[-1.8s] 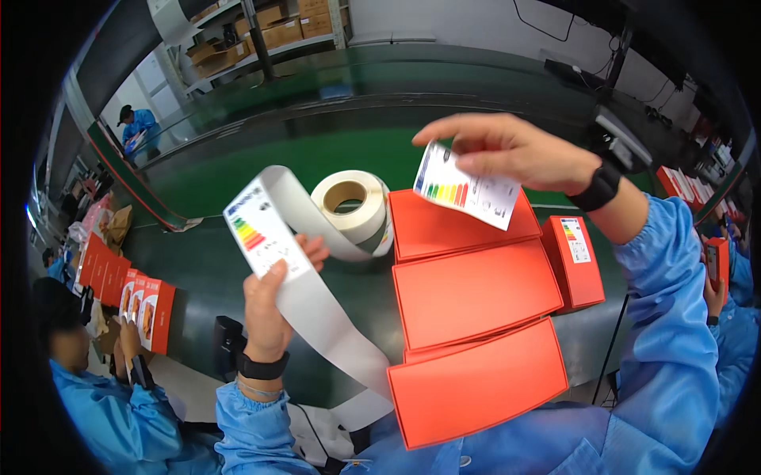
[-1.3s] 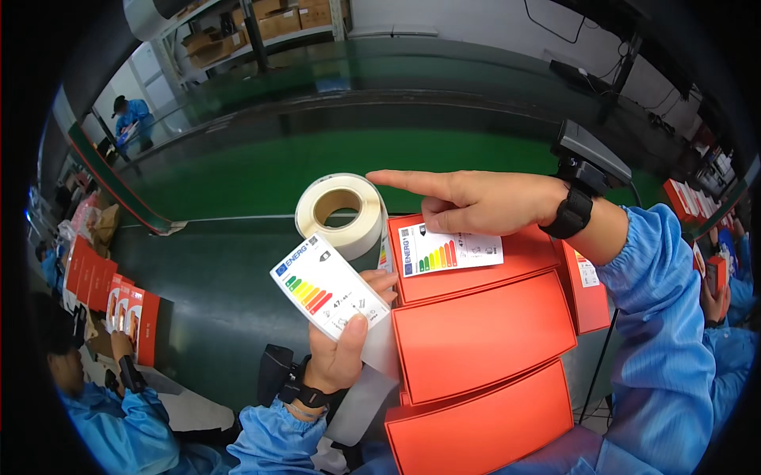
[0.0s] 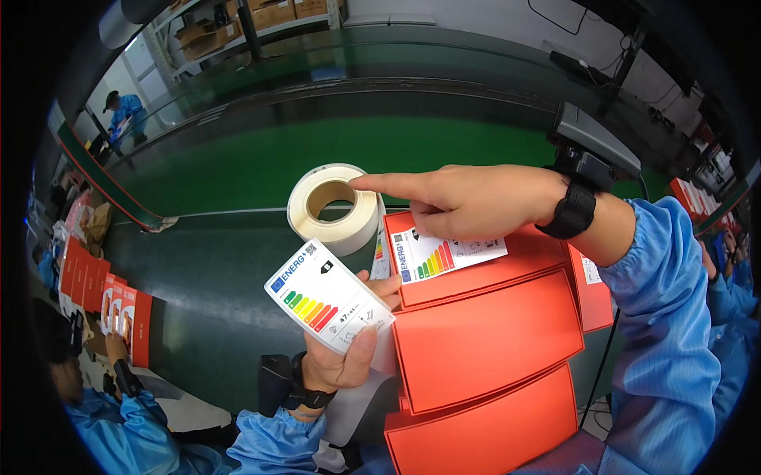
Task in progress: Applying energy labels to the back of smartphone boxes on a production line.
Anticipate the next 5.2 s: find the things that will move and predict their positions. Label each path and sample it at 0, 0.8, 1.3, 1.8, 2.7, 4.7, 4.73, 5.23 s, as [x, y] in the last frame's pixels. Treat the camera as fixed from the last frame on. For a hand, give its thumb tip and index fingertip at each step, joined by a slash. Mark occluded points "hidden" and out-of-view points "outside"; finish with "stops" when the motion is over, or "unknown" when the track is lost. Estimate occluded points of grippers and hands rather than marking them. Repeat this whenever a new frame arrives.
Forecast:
strip of energy labels on backing paper: [331, 299] [338, 292] [316, 417] [286, 358] [337, 357] [335, 379] [338, 400] [349, 385]
energy label sticker: [329, 297] [338, 286] [326, 428] outside [456, 353] [466, 343] stops
energy label sticker: hidden hidden hidden hidden [334, 351] [332, 360] [334, 376] [351, 371]
left hand: [370, 330]/[390, 291] [364, 324]/[379, 286] [261, 386]/[325, 362] [219, 320]/[262, 298] [342, 395]/[367, 366] [356, 412]/[370, 381] [353, 416]/[365, 386] [356, 403]/[371, 378]
right hand: [426, 228]/[360, 181] [462, 210]/[448, 152] [343, 407]/[297, 396] outside [440, 331]/[361, 286] [402, 404]/[365, 322] [379, 405]/[342, 322] [365, 413]/[355, 372]

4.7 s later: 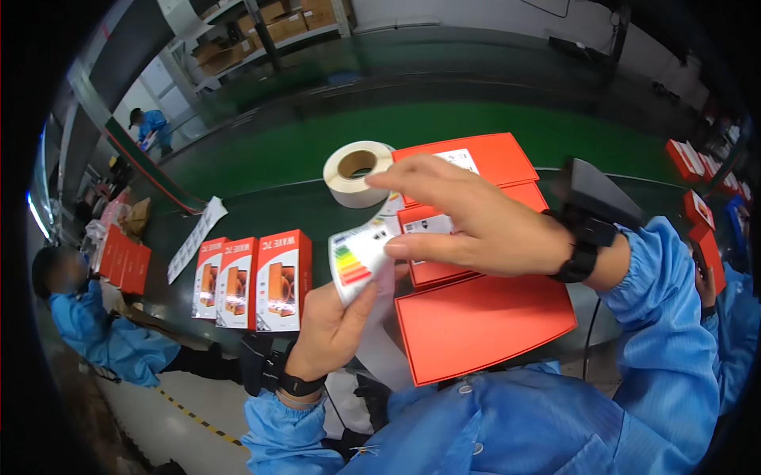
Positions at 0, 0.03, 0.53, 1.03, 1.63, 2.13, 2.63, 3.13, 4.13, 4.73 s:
stack of red smartphone boxes: [478, 261] [478, 261] [478, 261] [478, 261] [478, 261] [481, 247] [482, 248] [482, 249] [493, 254] [442, 243]
strip of energy labels on backing paper: [361, 261] [362, 265] [373, 274] [354, 270] [343, 324] stops
energy label sticker: [452, 163] [452, 163] [452, 163] [452, 163] [452, 163] [452, 163] [452, 163] [452, 163] [452, 163] [405, 165]
energy label sticker: [428, 227] [428, 227] [428, 227] [428, 227] [428, 227] [428, 227] [428, 227] [428, 227] [428, 227] [409, 231]
energy label sticker: [360, 258] [361, 264] [376, 274] [363, 282] [485, 326] [455, 344] [454, 344] [456, 343] [458, 329] [387, 327]
left hand: [377, 286]/[390, 264] [374, 291]/[385, 268] [379, 299]/[392, 275] [326, 235]/[355, 230] [245, 216]/[223, 198] [452, 393]/[356, 289] [450, 392]/[367, 287] [451, 393]/[374, 288] [447, 400]/[354, 303] [473, 376]/[462, 351]
right hand: [410, 253]/[382, 184] [392, 253]/[368, 188] [383, 277]/[377, 257] [377, 259]/[354, 248] [485, 304]/[387, 286] [463, 325]/[369, 288] [449, 328]/[372, 282] [446, 321]/[370, 283] [588, 297]/[569, 206] [500, 145]/[466, 149]

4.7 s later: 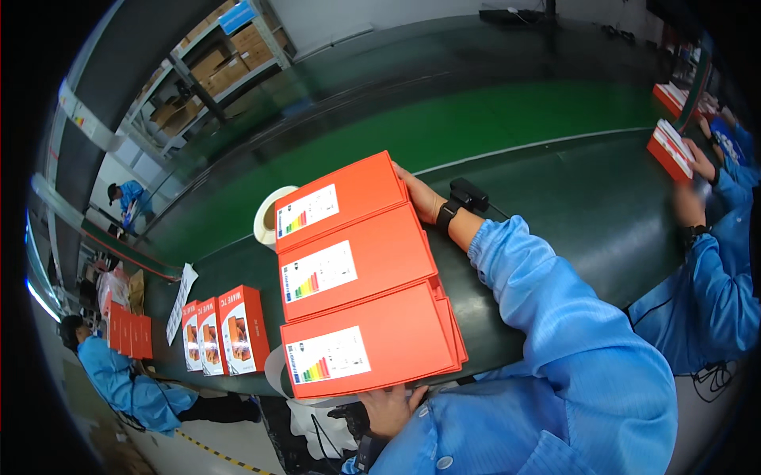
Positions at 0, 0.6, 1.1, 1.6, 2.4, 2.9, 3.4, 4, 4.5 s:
stack of red smartphone boxes: [359, 271] [459, 216] [609, 182] [607, 180] [601, 177] stops
set of three red smartphone boxes: [222, 334] [222, 334] [222, 334] [222, 334] [230, 332] [145, 286] [396, 272] [411, 277] [415, 277]
energy label sticker: [307, 210] [474, 131] [653, 129] hidden hidden hidden hidden hidden hidden
energy label sticker: [319, 271] [437, 181] [628, 134] hidden hidden hidden hidden hidden hidden
energy label sticker: [327, 355] [372, 247] [586, 135] hidden hidden hidden hidden hidden hidden
left hand: [423, 388]/[401, 368] [445, 337]/[435, 302] [568, 237]/[568, 192] [468, 289]/[452, 197] [200, 342]/[206, 343] [110, 321]/[99, 307] [390, 364]/[397, 363] [424, 372]/[417, 338] [372, 269]/[350, 246]
right hand: [395, 160]/[369, 172] [564, 169]/[542, 160] [679, 195]/[666, 183] unknown

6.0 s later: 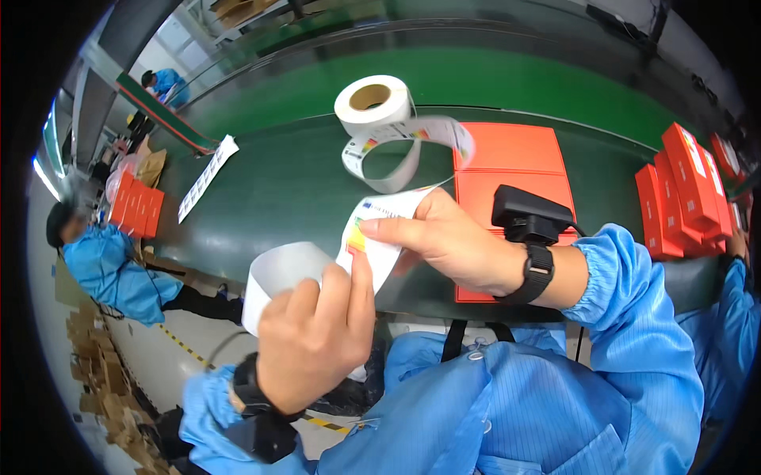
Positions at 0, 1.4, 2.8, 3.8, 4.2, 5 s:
strip of energy labels on backing paper: [375, 232] [373, 203] [412, 188] [411, 188] [421, 178] [399, 190]
energy label sticker: [375, 237] [470, 220] [489, 151] [481, 156] [495, 158] [489, 146]
energy label sticker: hidden hidden [423, 176] [422, 177] [427, 173] [422, 236]
energy label sticker: hidden hidden [398, 142] [396, 144] [393, 142] [399, 180]
left hand: [344, 283]/[347, 248] [375, 197]/[394, 200] [441, 193]/[448, 174] [439, 193]/[445, 174] [443, 190]/[456, 178] [401, 188]/[427, 180]
right hand: [374, 207]/[359, 237] [518, 209]/[506, 197] [481, 140]/[452, 102] [480, 151]/[445, 120] [506, 135]/[502, 116] [430, 213]/[419, 196]

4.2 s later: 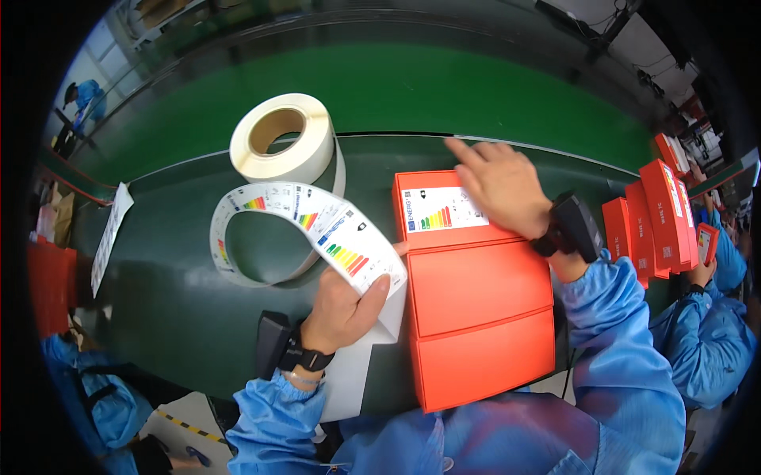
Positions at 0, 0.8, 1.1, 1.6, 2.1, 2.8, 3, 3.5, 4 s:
strip of energy labels on backing paper: [345, 240] [319, 305] [335, 309] [352, 279] [362, 286] stops
energy label sticker: [357, 251] [370, 373] [379, 381] [486, 287] [458, 296] [459, 294] [460, 294] [457, 296] [441, 293]
energy label sticker: [303, 209] [322, 292] [327, 277] [354, 292] [370, 310] stops
left hand: [383, 278]/[397, 252] [328, 311]/[362, 281] [323, 286]/[362, 268] [362, 324]/[389, 304] [387, 345]/[400, 318] [389, 346]/[402, 321] [390, 348]/[403, 323] [389, 347]/[402, 324] [385, 340]/[409, 326]
right hand: [459, 176]/[452, 147] [376, 341]/[357, 325] [403, 367]/[391, 362] [472, 266]/[426, 225] [443, 276]/[387, 231] [440, 277]/[388, 224] [440, 278]/[389, 224] [439, 282]/[388, 230] [442, 283]/[414, 241]

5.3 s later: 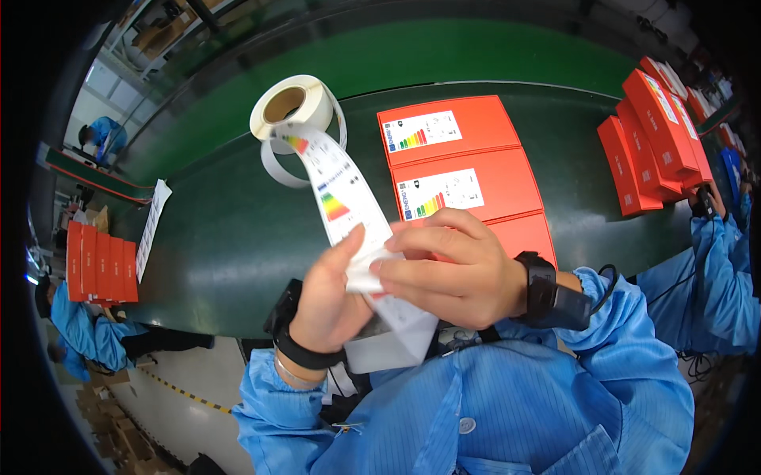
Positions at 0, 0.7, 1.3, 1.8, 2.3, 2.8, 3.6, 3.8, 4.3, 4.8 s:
set of three red smartphone boxes: [466, 190] [466, 190] [466, 190] [466, 190] [466, 190] [466, 190] [466, 190] [467, 202] [462, 180] [553, 144]
strip of energy labels on backing paper: [353, 226] [351, 250] [354, 241] [351, 243] [356, 250] [355, 257] [344, 264] [370, 304] [360, 242] [462, 153]
energy label sticker: [422, 131] [422, 131] [422, 131] [422, 131] [422, 131] [422, 131] [422, 131] [431, 129] [482, 108] [605, 132]
energy label sticker: [440, 195] [440, 195] [440, 195] [440, 195] [440, 195] [440, 195] [440, 195] [441, 193] [445, 153] [560, 127]
energy label sticker: [392, 303] [451, 276] [448, 280] [447, 281] [448, 282] [434, 294] [451, 269] [452, 267] [410, 208] [511, 117]
left hand: [347, 222]/[390, 216] [370, 274]/[394, 265] [374, 269]/[395, 254] [371, 272]/[394, 257] [378, 277]/[401, 259] [382, 281]/[402, 260] [369, 290]/[391, 292] [422, 385]/[450, 376] [375, 244]/[390, 234] [481, 160]/[486, 150]
right hand: [413, 288]/[393, 270] [446, 262]/[394, 213] [440, 266]/[400, 214] [443, 268]/[400, 213] [443, 266]/[401, 216] [429, 276]/[399, 227] [535, 257]/[538, 185] [482, 150]/[486, 89] [512, 139]/[531, 113] [578, 181]/[589, 160]

